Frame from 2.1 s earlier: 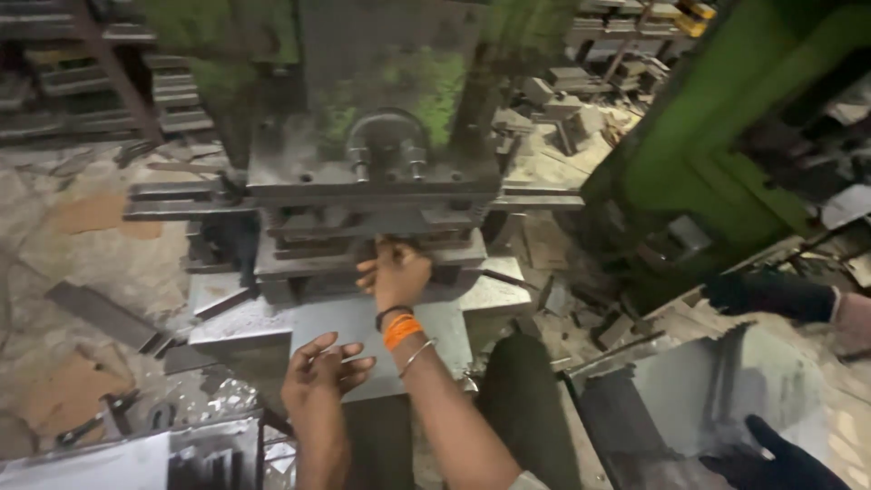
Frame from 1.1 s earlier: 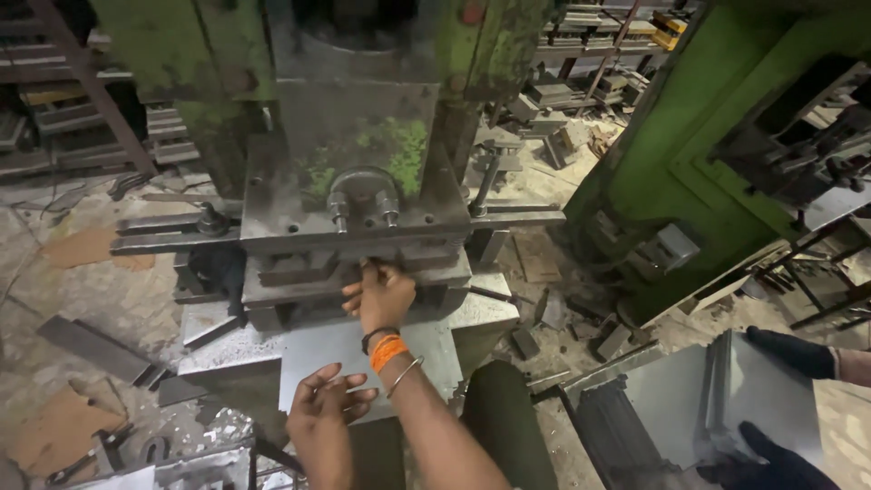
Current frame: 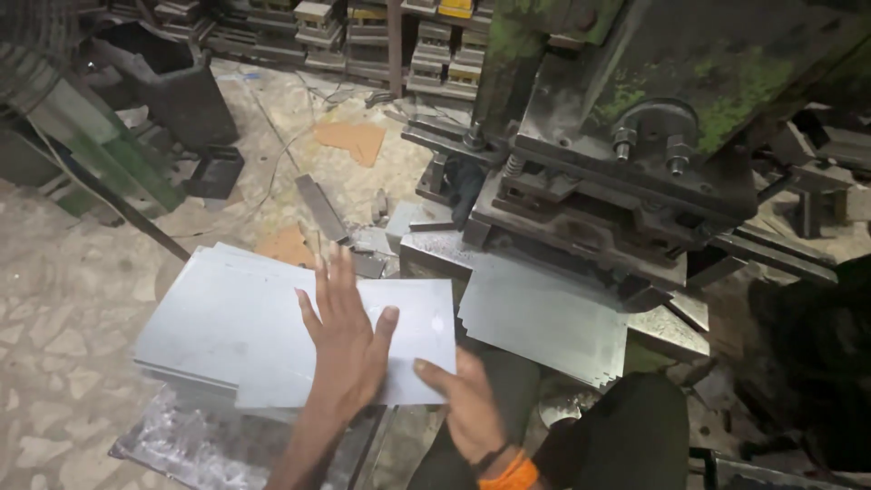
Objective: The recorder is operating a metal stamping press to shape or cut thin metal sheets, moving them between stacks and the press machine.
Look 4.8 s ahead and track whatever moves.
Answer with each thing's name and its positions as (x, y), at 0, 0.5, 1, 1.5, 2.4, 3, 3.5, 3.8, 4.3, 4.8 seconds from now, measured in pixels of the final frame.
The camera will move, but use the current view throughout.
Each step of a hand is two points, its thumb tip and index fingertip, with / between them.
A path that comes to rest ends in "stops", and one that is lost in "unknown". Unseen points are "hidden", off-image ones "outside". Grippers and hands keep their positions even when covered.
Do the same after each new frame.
thin grey metal sheet: (347, 343) (544, 302) (579, 254) (609, 248) (615, 214) (615, 213) (608, 220) (616, 230) (556, 332) (556, 332)
thin grey metal sheet: (218, 316) (218, 316) (218, 316) (218, 316) (218, 316) (218, 316) (218, 316) (218, 316) (218, 316) (366, 341)
left hand: (376, 309)/(328, 259) (459, 309)/(457, 292) (493, 244)/(510, 253) (500, 260)/(505, 258) (507, 309)/(515, 311) (515, 317)/(524, 319) (517, 322)/(528, 323) (476, 291)/(483, 291) (243, 271)/(196, 254) (334, 293)/(273, 243)
right hand: (422, 374)/(416, 348) (650, 378)/(617, 340) (594, 283)/(598, 277) (577, 269)/(574, 270) (592, 230)/(577, 240) (592, 233)/(573, 245) (584, 232)/(573, 237) (589, 251)/(585, 252) (509, 363)/(502, 369) (453, 381)/(440, 356)

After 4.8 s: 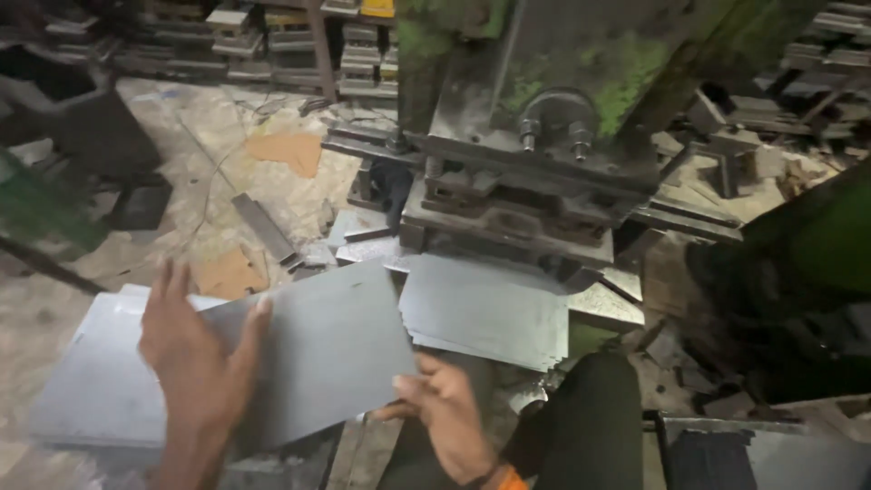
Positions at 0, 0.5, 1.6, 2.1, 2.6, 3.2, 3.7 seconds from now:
thin grey metal sheet: (306, 357) (496, 286) (538, 205) (533, 201) (526, 209) (515, 251) (482, 318)
thin grey metal sheet: (102, 374) (102, 374) (102, 374) (102, 374) (102, 374) (102, 374) (222, 391)
left hand: (261, 312)/(186, 269) (413, 311)/(412, 299) (468, 302)/(475, 299) (464, 308)/(472, 306) (469, 311)/(478, 311) (330, 255)/(333, 250) (338, 331)/(278, 271)
right hand: (402, 382)/(389, 358) (567, 343)/(557, 337) (530, 217)/(525, 222) (531, 218)/(520, 233) (526, 220)/(515, 233) (518, 284)/(511, 291) (399, 365)/(390, 368)

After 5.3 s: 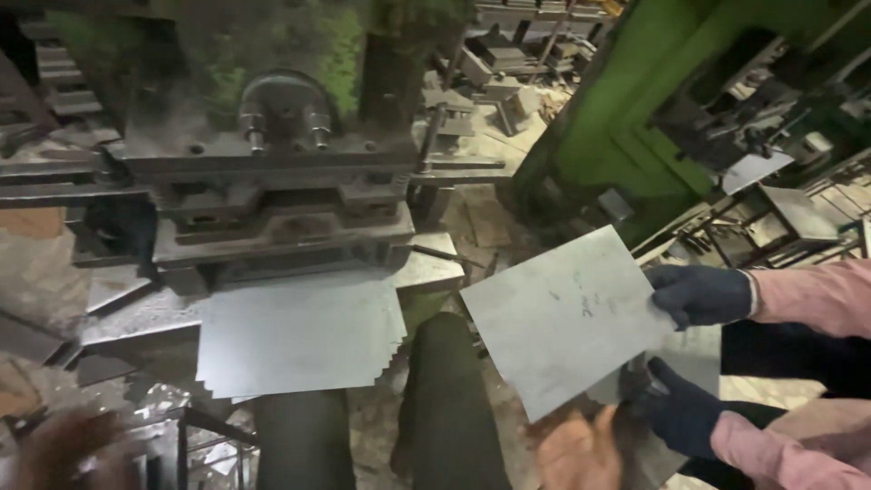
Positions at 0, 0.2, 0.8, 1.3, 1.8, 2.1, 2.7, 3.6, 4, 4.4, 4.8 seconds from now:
grey metal sheet with handwritten marks: (568, 318) (599, 305) (595, 308) (462, 326) (382, 335) (335, 297) (318, 200) (317, 192) stops
left hand: (615, 403)/(599, 422) (423, 357)/(412, 331) (504, 347)/(504, 329) (385, 380)/(377, 345) (286, 399)/(262, 374) (212, 376)/(237, 352) (288, 414)/(297, 394) (318, 408)/(329, 391) (334, 411)/(344, 394) (326, 413)/(335, 396) (334, 412)/(343, 397)
right hand: (576, 401)/(538, 374) (600, 373)/(587, 376) (572, 383)/(561, 371) (488, 397)/(481, 371) (412, 396)/(403, 376) (354, 351)/(356, 347) (313, 219)/(303, 209) (312, 197)/(308, 215) (316, 206)/(312, 224) stops

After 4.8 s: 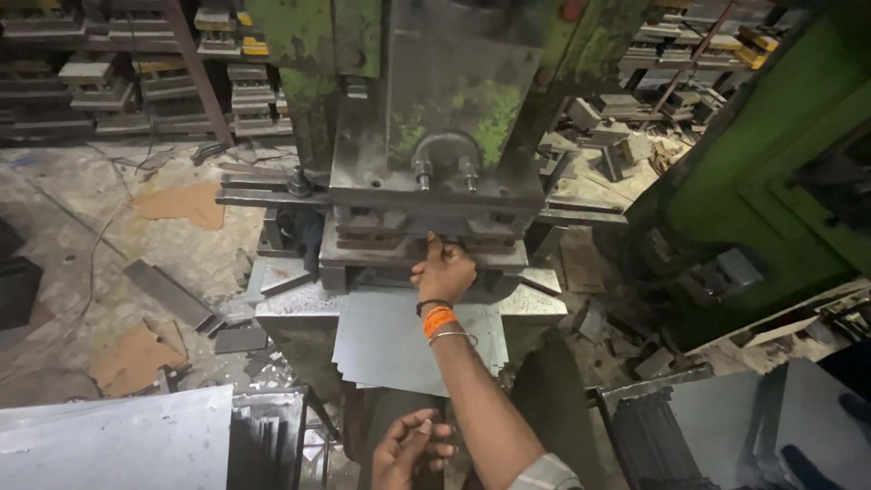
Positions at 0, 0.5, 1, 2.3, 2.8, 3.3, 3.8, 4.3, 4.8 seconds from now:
grey metal sheet with handwritten marks: (433, 223) (429, 224) (433, 224) (652, 335) (659, 341) (610, 353) (470, 415) (434, 317) (429, 286)
right hand: (433, 237)/(426, 255) (431, 234)/(424, 256) (436, 231)/(431, 240) (648, 403)/(632, 407) (655, 405)/(640, 415) (631, 420)/(613, 447) (543, 432)/(528, 415) (481, 370)/(481, 365) (448, 314)/(456, 302)

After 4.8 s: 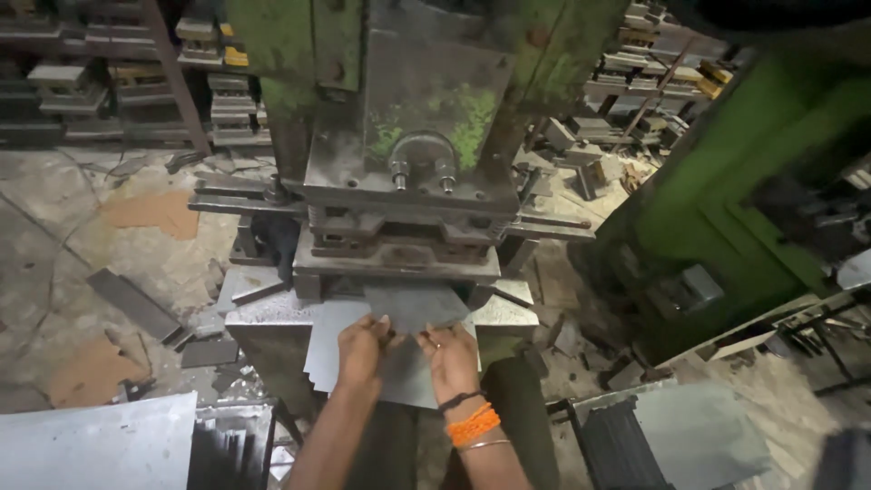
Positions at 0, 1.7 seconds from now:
grey metal sheet with handwritten marks: (412, 305) (532, 480)
left hand: (382, 320)/(385, 317) (390, 424)/(379, 379)
right hand: (430, 332)/(439, 320) outside

